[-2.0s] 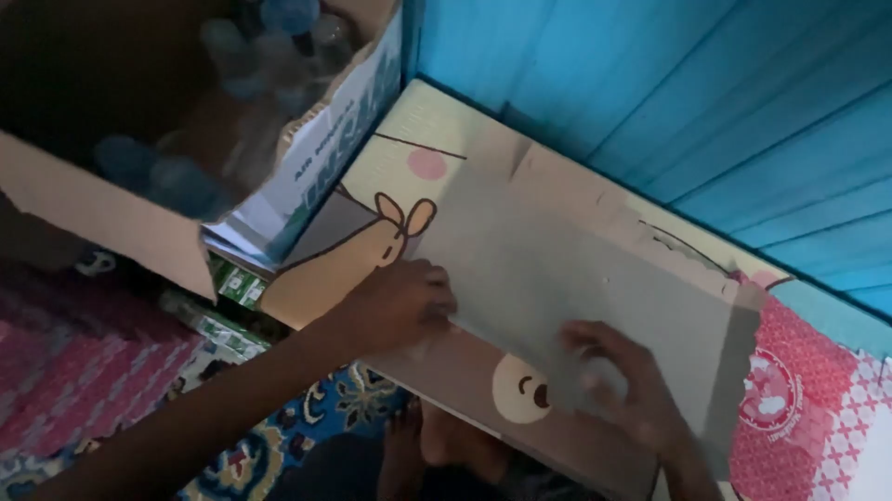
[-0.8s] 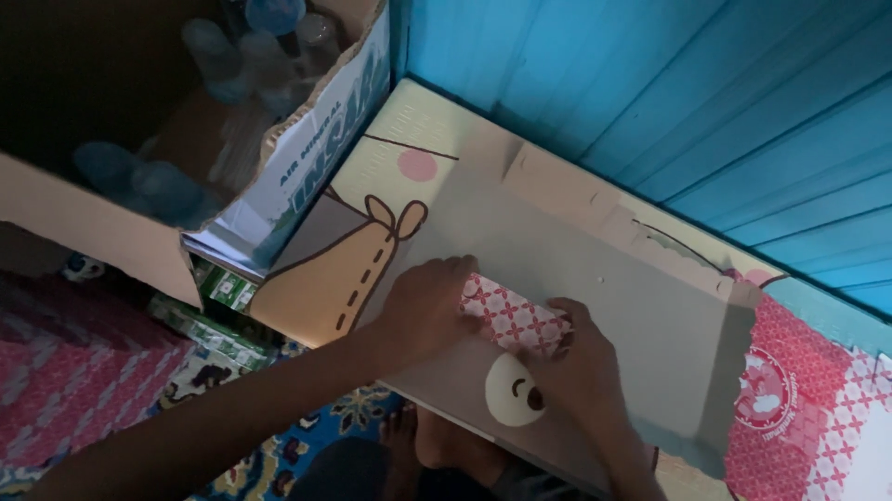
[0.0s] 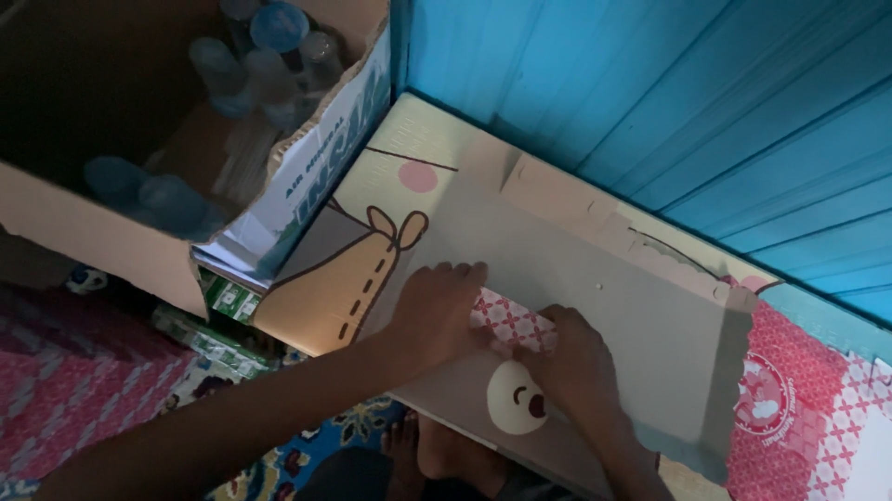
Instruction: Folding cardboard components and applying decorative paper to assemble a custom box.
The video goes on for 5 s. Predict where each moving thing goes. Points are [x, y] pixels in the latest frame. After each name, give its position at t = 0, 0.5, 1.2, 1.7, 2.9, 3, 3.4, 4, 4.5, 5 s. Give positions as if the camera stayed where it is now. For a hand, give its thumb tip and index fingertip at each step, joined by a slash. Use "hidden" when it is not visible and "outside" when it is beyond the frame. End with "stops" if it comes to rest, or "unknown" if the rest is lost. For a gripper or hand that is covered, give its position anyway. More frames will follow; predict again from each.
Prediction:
flat cardboard box blank, grey inside with pink patterned outside: [584, 299] [581, 300] [584, 301] [591, 305] [578, 317] [575, 318] [575, 315] [581, 306] stops
left hand: [488, 338]/[479, 274] [472, 333]/[465, 289] [456, 326]/[458, 291] [472, 339]/[466, 309] [386, 371]/[411, 320] [395, 366]/[407, 325] [409, 350]/[420, 295] [426, 348]/[434, 259] [430, 339]/[438, 257] [427, 343]/[430, 260]
right hand: [519, 354]/[541, 323] [519, 351]/[529, 323] [531, 359]/[536, 335] [550, 364]/[559, 344] [489, 389]/[486, 373] [492, 395]/[498, 396] [459, 378]/[464, 338] [452, 313]/[456, 298] [438, 309]/[446, 300] [440, 301]/[448, 287]

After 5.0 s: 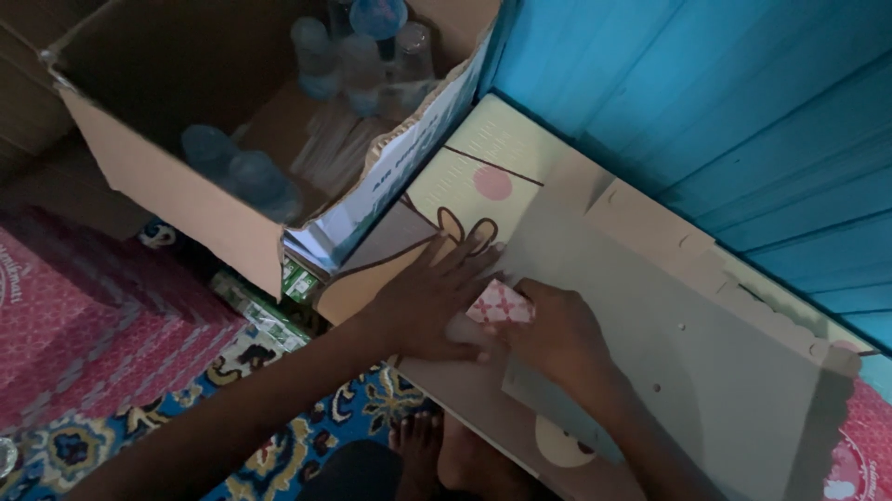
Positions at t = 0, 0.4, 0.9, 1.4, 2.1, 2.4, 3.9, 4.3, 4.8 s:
left hand: [485, 362]/[497, 276] [486, 357]/[499, 273] [491, 359]/[494, 268] [489, 356]/[496, 272] [483, 351]/[494, 273] [488, 355]/[499, 273] [487, 362]/[497, 274] [487, 361]/[499, 275] [500, 377]/[528, 336]
right hand: [506, 322]/[513, 307] [490, 308]/[504, 306] [478, 312]/[497, 293] [504, 321]/[518, 312] [508, 320]/[521, 321] [494, 321]/[495, 307] [504, 333]/[509, 325] [525, 333]/[518, 313] [588, 477]/[599, 404]

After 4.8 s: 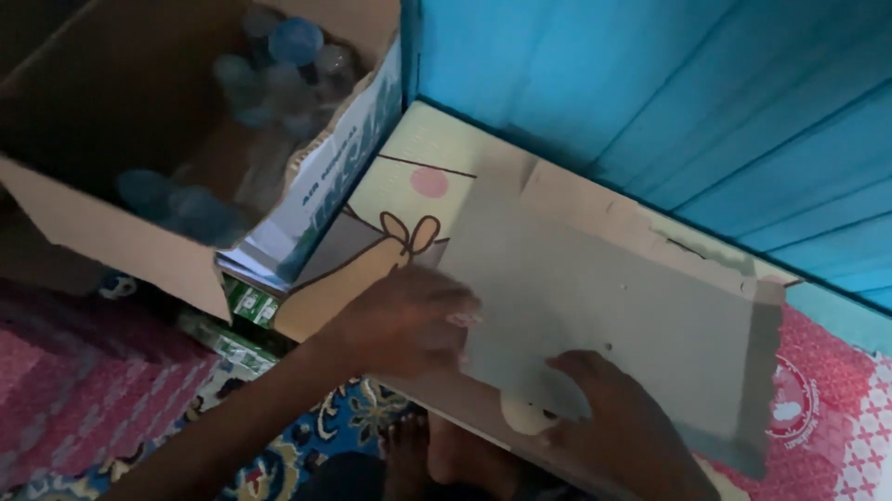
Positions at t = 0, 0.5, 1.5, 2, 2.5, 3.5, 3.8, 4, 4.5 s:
left hand: [450, 355]/[469, 311] [462, 382]/[473, 339] [488, 324]/[486, 308] [487, 326]/[488, 300] [479, 340]/[488, 329] [460, 374]/[479, 350] [470, 373]/[484, 347] [485, 356]/[492, 327] [549, 185]/[566, 165]
right hand: [554, 438]/[556, 369] [562, 416]/[565, 386] [580, 360]/[581, 359] [584, 358]/[582, 363] [571, 393]/[574, 379] [573, 419]/[573, 397] [567, 411]/[581, 396] [581, 423]/[582, 382] [642, 259]/[651, 229]

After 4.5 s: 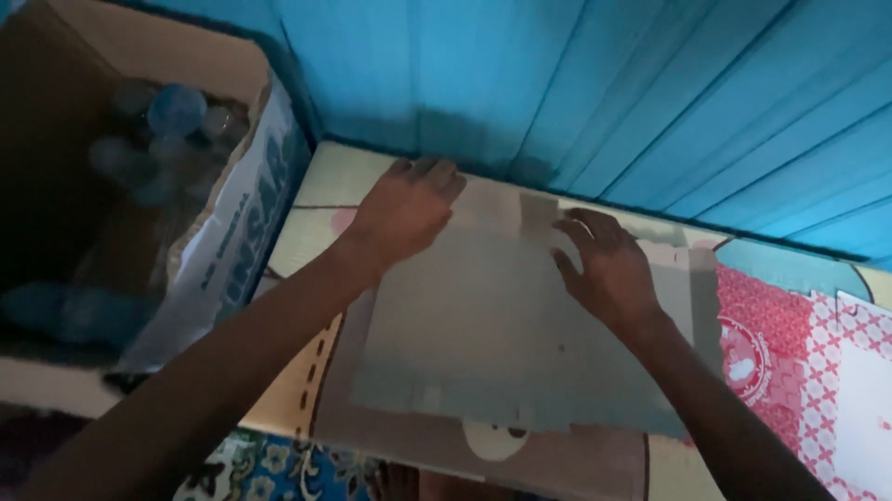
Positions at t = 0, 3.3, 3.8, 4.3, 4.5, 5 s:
flat cardboard box blank, grey inside with pink patterned outside: [544, 313] [513, 328] [515, 332] [531, 337] [536, 341] [530, 347]
left hand: [447, 206]/[458, 182] [668, 271]/[670, 259] [675, 267]/[669, 262] [686, 296]/[687, 289] [685, 403]/[684, 393] [678, 462]/[681, 450]

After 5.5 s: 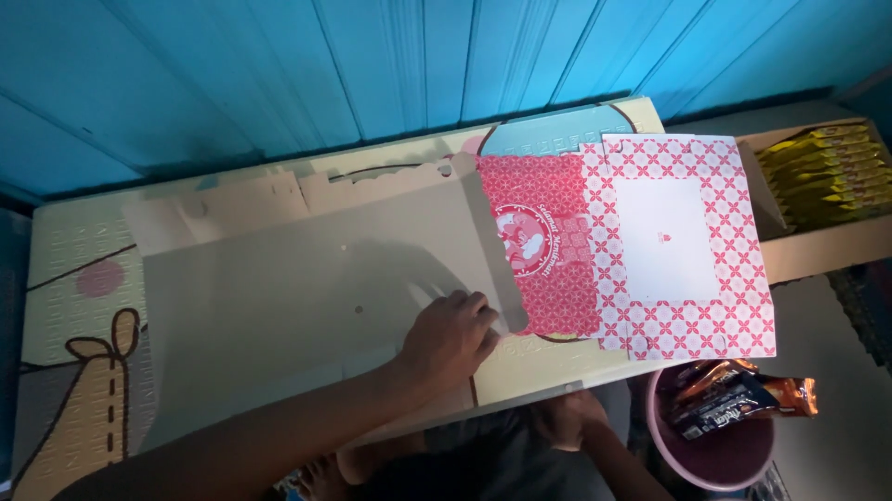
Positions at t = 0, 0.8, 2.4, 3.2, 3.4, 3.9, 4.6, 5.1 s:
flat cardboard box blank, grey inside with pink patterned outside: [332, 292] [332, 294] [247, 308] [272, 287] [271, 283] [279, 279] [271, 280] [283, 278]
left hand: [492, 334]/[488, 321] [496, 333]/[490, 327] [85, 391]/[69, 358] [116, 411]/[127, 392] [121, 396]/[129, 374] [124, 392]/[129, 368] [118, 408]/[125, 376] [122, 395]/[133, 360]
right hand: [544, 419]/[538, 403] [540, 418]/[535, 390] outside [241, 382]/[231, 373] [226, 368]/[222, 362] [232, 358]/[226, 347] [223, 365]/[220, 362] [238, 351]/[228, 341]

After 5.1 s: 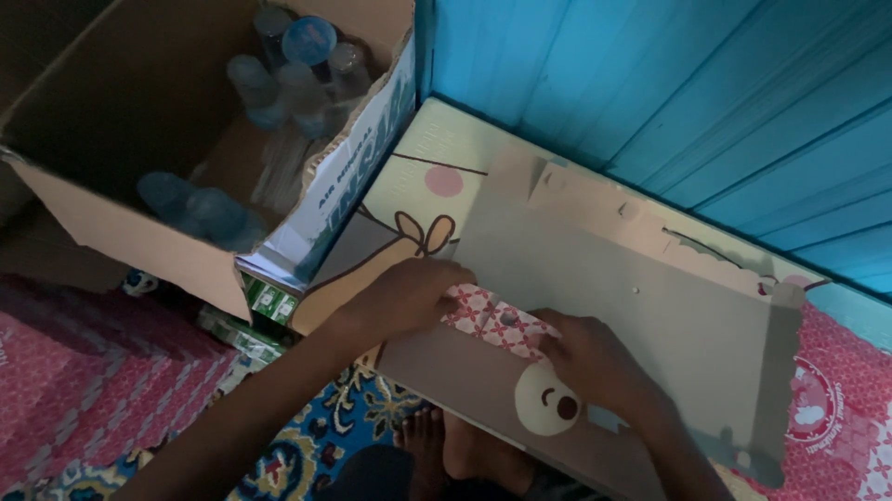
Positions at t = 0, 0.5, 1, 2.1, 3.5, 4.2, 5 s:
flat cardboard box blank, grey inside with pink patterned outside: [616, 317] [620, 320] [618, 322] [615, 316] [624, 322] [619, 321] [625, 335]
left hand: [448, 309]/[468, 288] [458, 358]/[443, 342] [470, 280]/[461, 266] [498, 232]/[471, 202] [515, 239]/[511, 185] [511, 222]/[493, 176] [510, 221]/[491, 198]
right hand: [548, 345]/[532, 325] [520, 417]/[512, 361] [523, 393]/[523, 352] [519, 243]/[545, 202] [521, 244]/[542, 203] [528, 248]/[534, 204] [533, 232]/[545, 193]

